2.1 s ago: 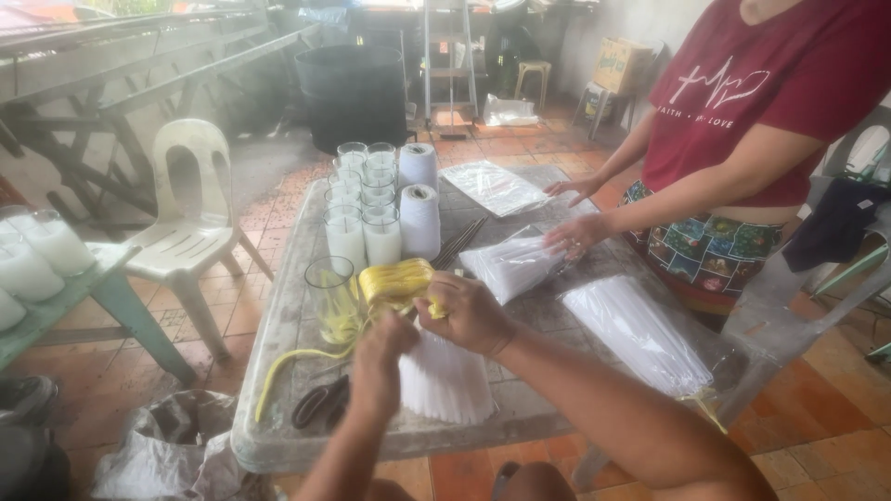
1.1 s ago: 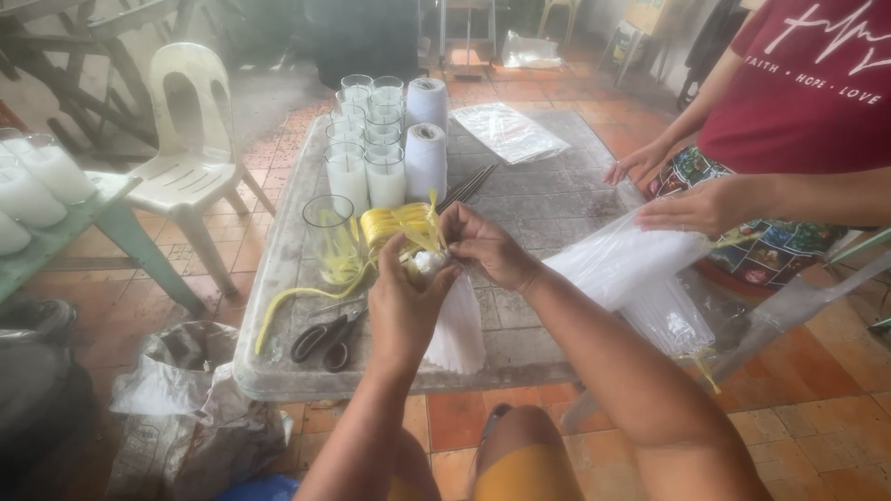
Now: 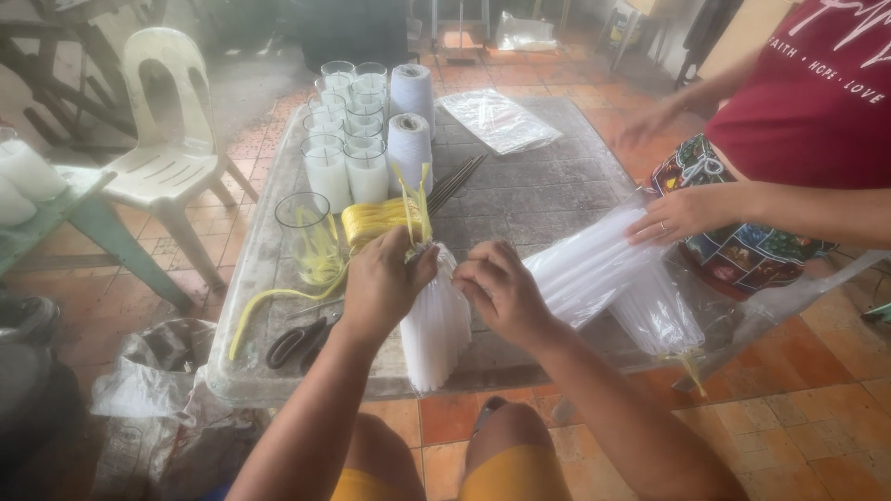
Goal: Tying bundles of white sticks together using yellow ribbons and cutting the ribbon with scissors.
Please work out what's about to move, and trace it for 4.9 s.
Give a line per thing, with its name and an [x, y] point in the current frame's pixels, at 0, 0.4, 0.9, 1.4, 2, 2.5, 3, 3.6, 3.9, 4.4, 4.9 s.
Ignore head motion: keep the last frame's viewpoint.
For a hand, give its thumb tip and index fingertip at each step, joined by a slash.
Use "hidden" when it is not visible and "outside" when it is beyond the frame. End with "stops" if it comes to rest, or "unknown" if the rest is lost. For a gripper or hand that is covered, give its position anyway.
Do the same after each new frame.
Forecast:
bundle of white sticks: [436, 320] [435, 324] [440, 323] [444, 325] [440, 331] [435, 335] [433, 323] [434, 326] [431, 327] [424, 336] [426, 337]
short yellow ribbon tie: [422, 248] [428, 260] [431, 268] [435, 258] [437, 266] [438, 265] [434, 276] stops
left hand: [437, 250]/[413, 248] [391, 271]/[413, 251] [422, 284]/[429, 284] [433, 266]/[423, 261] [429, 279]/[433, 281] [430, 273]/[433, 274] [397, 259]/[397, 263] [405, 276]/[413, 269] [413, 293]/[428, 273] [427, 280]/[435, 280] [423, 282]/[427, 283]
right hand: [457, 277]/[459, 278] [434, 282]/[436, 281] [443, 269]/[449, 255] [445, 274]/[455, 242] [447, 279]/[457, 264] [440, 280]/[441, 286] [473, 283]/[483, 297] [454, 273]/[451, 284] [448, 276]/[444, 276] [432, 279]/[450, 222] [438, 274]/[448, 246]

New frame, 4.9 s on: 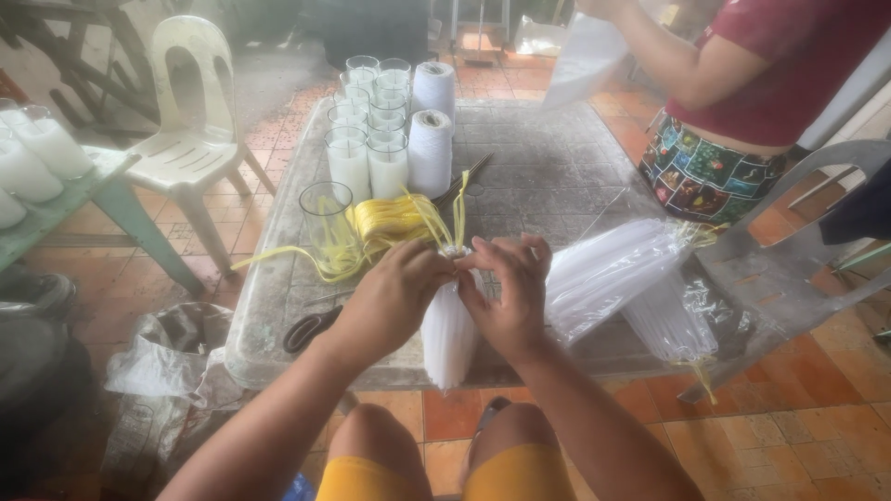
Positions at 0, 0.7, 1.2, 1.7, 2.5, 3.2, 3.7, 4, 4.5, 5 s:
bundle of white sticks: [448, 326] [450, 318] [449, 330] [449, 330] [444, 317] [451, 315] [449, 306] [458, 305] [451, 316] [452, 323]
black-handled scissors: [312, 328] [312, 328] [312, 328] [312, 328] [335, 310] [395, 417] [447, 349] [457, 328] [358, 305] [350, 307]
short yellow ribbon tie: [457, 260] [454, 270] [461, 278] [462, 271] [478, 272] [483, 277] [482, 278] [484, 276] [471, 275] [469, 275]
left hand: [447, 272]/[450, 273] [422, 259]/[430, 252] [460, 293]/[466, 286] [456, 294]/[461, 280] [315, 326]/[322, 330] [401, 457]/[418, 427] [454, 379]/[464, 347] [452, 365]/[461, 337] [347, 332]/[348, 305] [480, 314]/[484, 299]
right hand: [462, 265]/[475, 236] [485, 274]/[494, 280] [477, 287]/[480, 283] [474, 284]/[477, 282] [487, 283]/[479, 273] [509, 285]/[502, 293] [502, 290]/[502, 303] [501, 288]/[503, 304] [486, 296]/[492, 308] [478, 313]/[485, 319]

